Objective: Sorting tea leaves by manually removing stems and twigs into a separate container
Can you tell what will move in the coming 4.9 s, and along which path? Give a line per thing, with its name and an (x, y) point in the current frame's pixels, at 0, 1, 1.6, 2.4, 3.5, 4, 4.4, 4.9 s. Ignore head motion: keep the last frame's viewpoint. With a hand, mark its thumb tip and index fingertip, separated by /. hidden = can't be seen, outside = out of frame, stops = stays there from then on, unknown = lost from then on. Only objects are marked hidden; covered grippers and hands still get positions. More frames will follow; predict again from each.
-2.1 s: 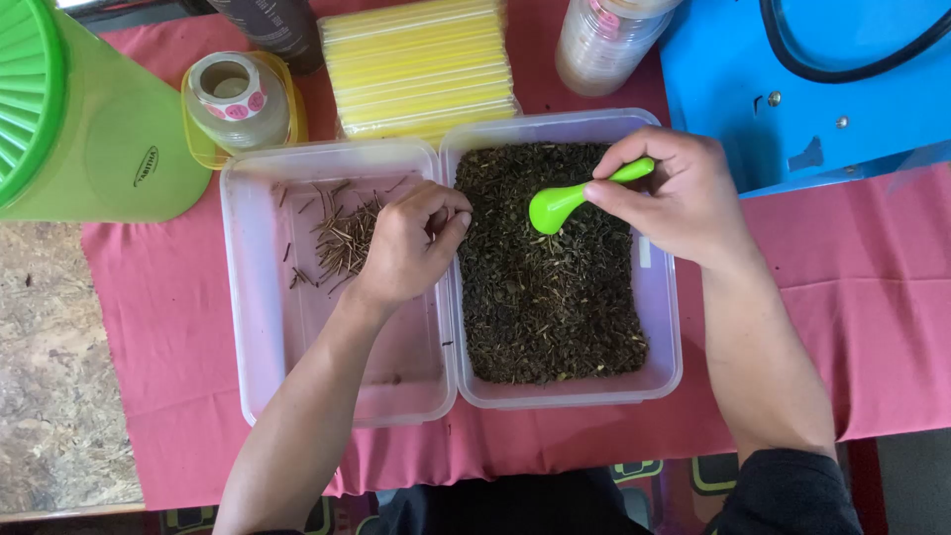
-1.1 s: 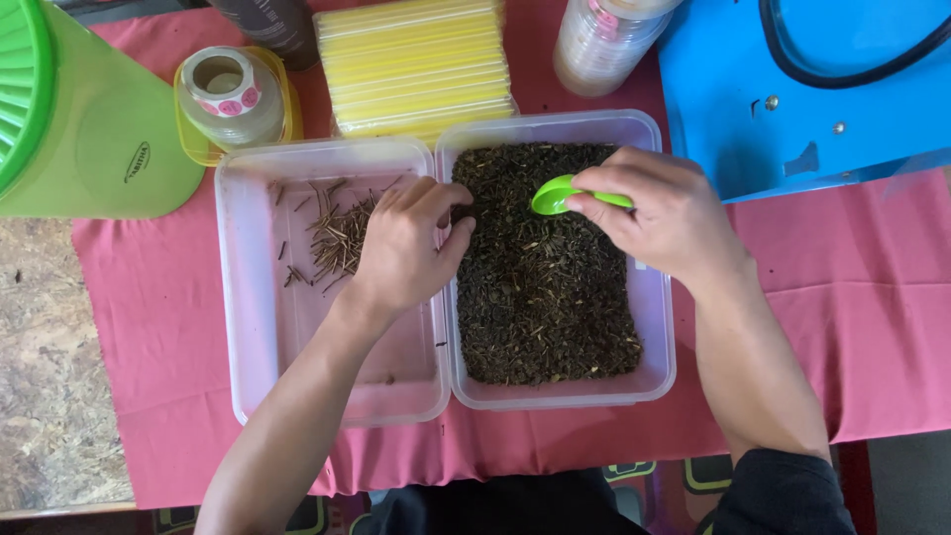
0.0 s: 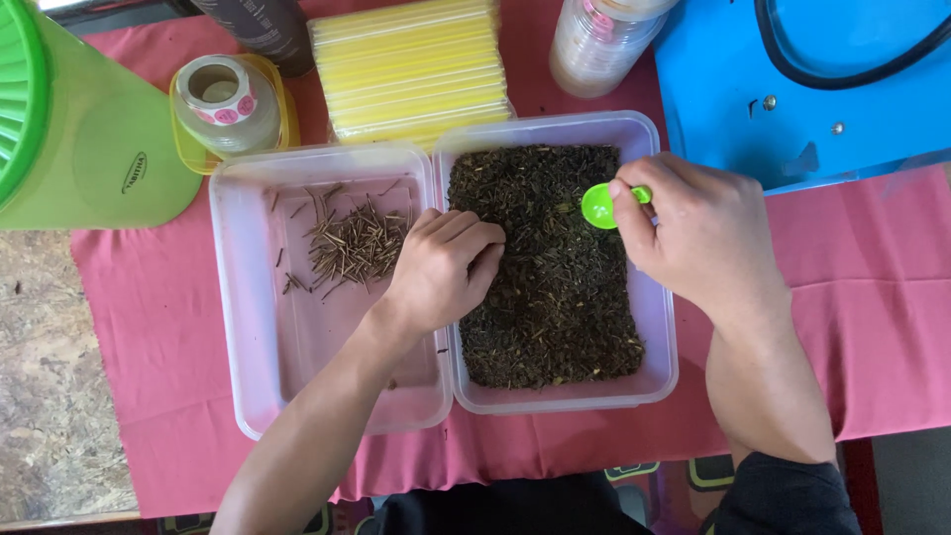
green plastic spoon: (609, 202) (563, 224) (560, 221) (563, 223) (557, 229) (561, 223) (568, 219) (573, 215)
left hand: (497, 244)/(502, 243) (502, 240)/(502, 237) (503, 242)/(505, 241) (514, 263)/(512, 245) (513, 260)/(517, 257) (511, 255)/(513, 253) (511, 245)/(512, 247) (494, 230)/(494, 230)
right hand: (618, 178)/(624, 198) (574, 203)/(575, 218) (571, 189)/(575, 216) (580, 187)/(577, 203) (572, 195)/(570, 216) (582, 194)/(573, 213) (591, 188)/(584, 206) (583, 198)/(583, 208)

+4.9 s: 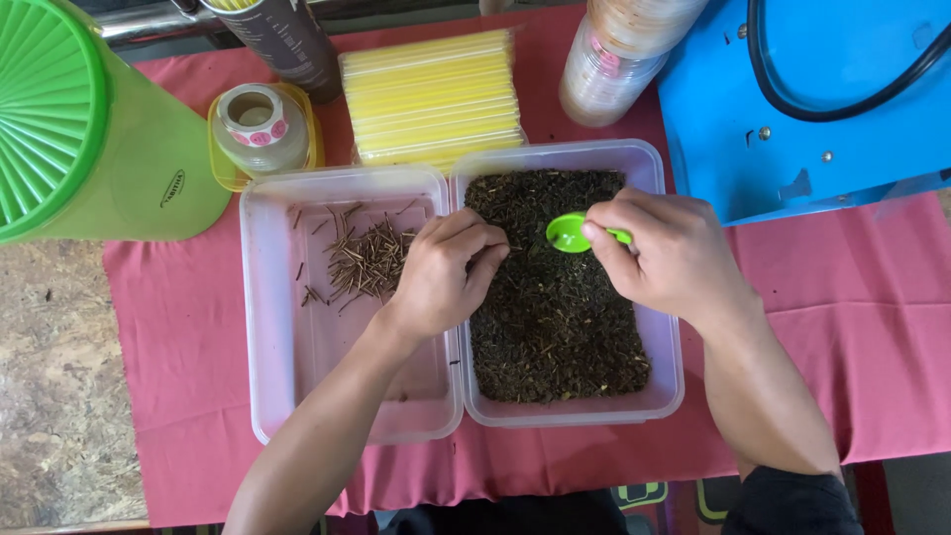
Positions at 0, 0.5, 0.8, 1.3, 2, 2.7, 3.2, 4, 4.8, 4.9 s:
green plastic spoon: (581, 232) (590, 239) (568, 236) (541, 231) (539, 224) (501, 228) (572, 255) (531, 214) (598, 239) (594, 215)
left hand: (505, 246)/(505, 246) (408, 243)/(398, 255) (425, 248)/(411, 226) (476, 245)/(456, 250) (465, 258)/(455, 255) (461, 262)/(449, 242) (453, 262)/(449, 254) (456, 258)/(435, 263) stops
right hand: (591, 216)/(590, 226) (598, 214)/(607, 231) (572, 226)/(579, 229) (550, 250)/(556, 251) (556, 255)/(540, 234) (523, 260)/(500, 240) (608, 284)/(581, 264) (550, 236)/(540, 222) (629, 266)/(615, 239) (621, 244)/(609, 215)

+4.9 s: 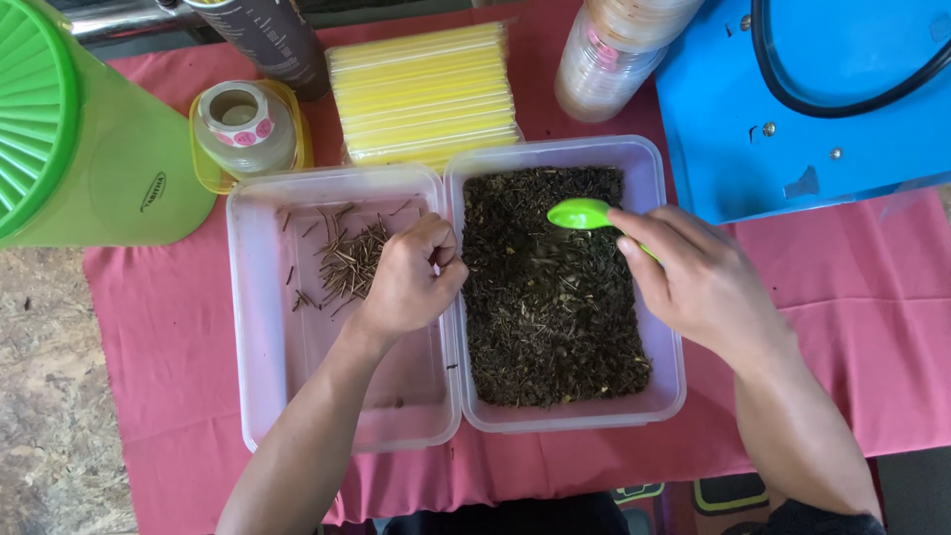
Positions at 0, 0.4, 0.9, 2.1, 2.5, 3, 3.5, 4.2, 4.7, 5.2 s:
green plastic spoon: (594, 217) (568, 205) (575, 211) (553, 242) (553, 244) (550, 247) (589, 220) (562, 240) (586, 187) (571, 235)
left hand: (448, 263)/(436, 268) (453, 263)/(438, 267) (452, 263)/(437, 269) (501, 258)/(488, 261) (496, 255)/(488, 262) (503, 256)/(491, 255) (493, 246)/(496, 244) (480, 240)/(484, 242) stops
right hand: (623, 246)/(609, 217) (596, 220)/(576, 203) (602, 215)/(582, 204) (588, 233)/(568, 234) (582, 237)/(562, 234) (574, 246)/(556, 243) (620, 236)/(600, 234) (576, 248)/(576, 263) (602, 206)/(598, 204) (575, 229)/(577, 250)

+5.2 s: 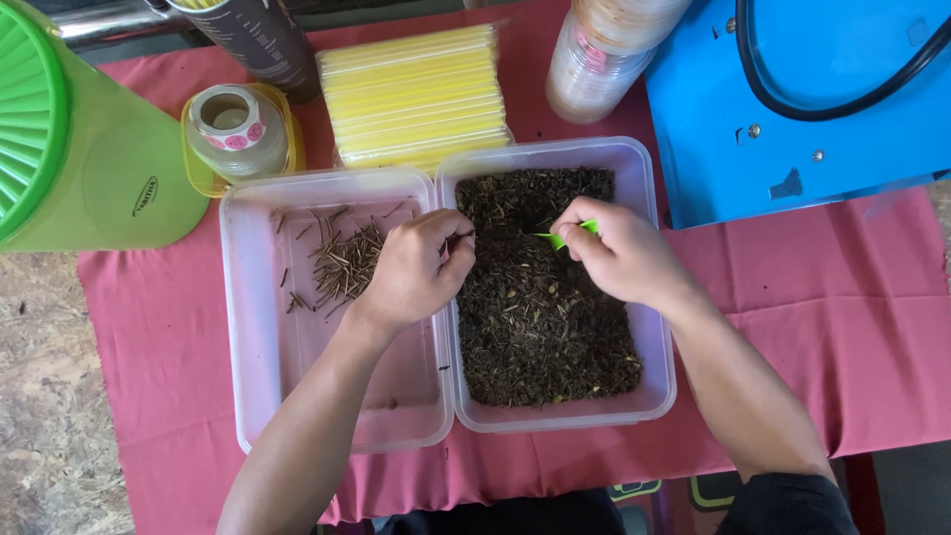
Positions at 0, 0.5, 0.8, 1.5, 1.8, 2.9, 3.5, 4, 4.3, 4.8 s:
green plastic spoon: (560, 235) (581, 222) (582, 236) (587, 224) (591, 220) (580, 232) (591, 229) (587, 234) (609, 232) (556, 200)
right hand: (564, 229)/(567, 250) (608, 208)/(593, 222) (619, 222)/(600, 233) (611, 216)/(607, 225) (612, 222)/(613, 234) (600, 213)/(592, 236) (617, 210)/(614, 236) (612, 225)/(615, 237) (639, 227)/(639, 229) (575, 203)/(569, 204)

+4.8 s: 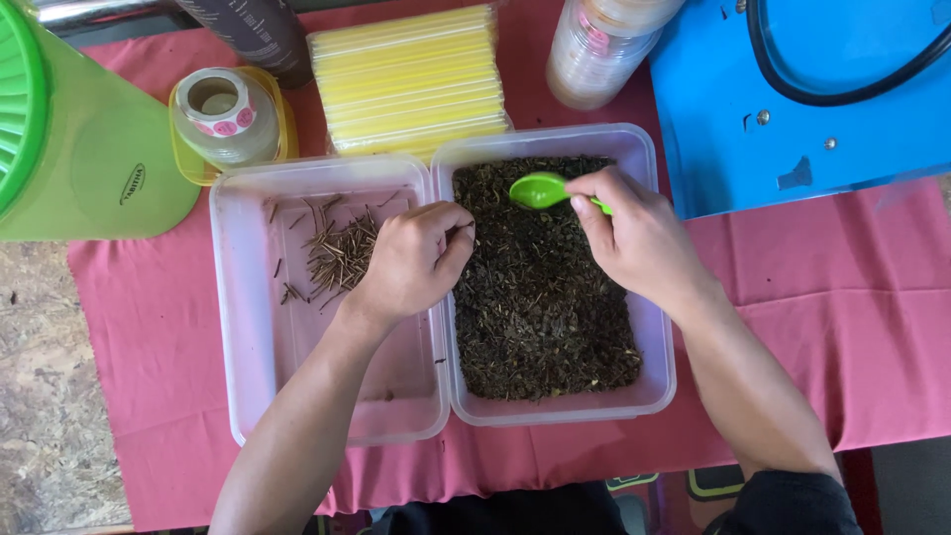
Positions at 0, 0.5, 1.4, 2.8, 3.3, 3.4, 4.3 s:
green plastic spoon: (556, 190) (603, 190) (610, 248) (611, 223) (568, 227) (551, 237) (534, 257)
left hand: (463, 230)/(470, 235) (466, 230)/(471, 237) (466, 232)/(470, 237) (463, 231)/(469, 236) (473, 229)/(477, 228) (474, 233)/(476, 229) (486, 272)/(486, 270)
right hand: (576, 194)/(569, 194) (620, 202)/(631, 212) (601, 253)/(608, 265) (634, 212)/(632, 222) (593, 247)/(582, 244) (577, 255)/(564, 257) (559, 258)/(554, 264)

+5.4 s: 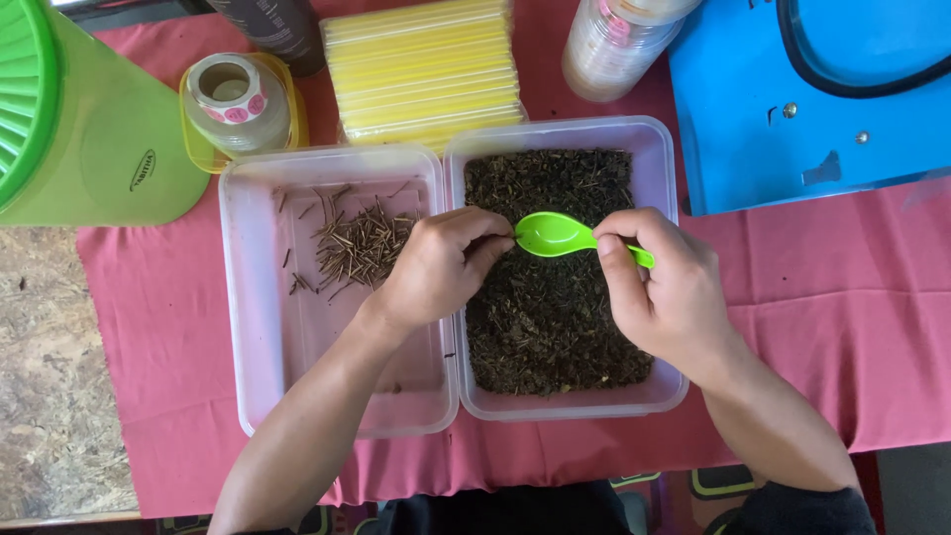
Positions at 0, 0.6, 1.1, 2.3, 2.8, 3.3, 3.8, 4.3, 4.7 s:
green plastic spoon: (575, 238) (556, 243) (541, 246) (569, 243) (603, 251) (610, 238) (612, 236) (618, 233) (619, 219)
left hand: (506, 238)/(515, 234) (423, 241)/(432, 229) (369, 258)/(376, 230) (411, 269)/(405, 240) (478, 255)/(481, 250) (513, 219)/(520, 216) (511, 222)/(518, 219) (520, 229)/(527, 226) (521, 229)/(530, 228)
right hand: (611, 231)/(600, 238) (586, 242)/(577, 248) (577, 248)/(565, 252) (597, 240)/(587, 243) (633, 243)/(618, 242) (631, 230)/(633, 239) (640, 222)/(629, 223) (647, 220)/(634, 223) (642, 218)/(641, 229)

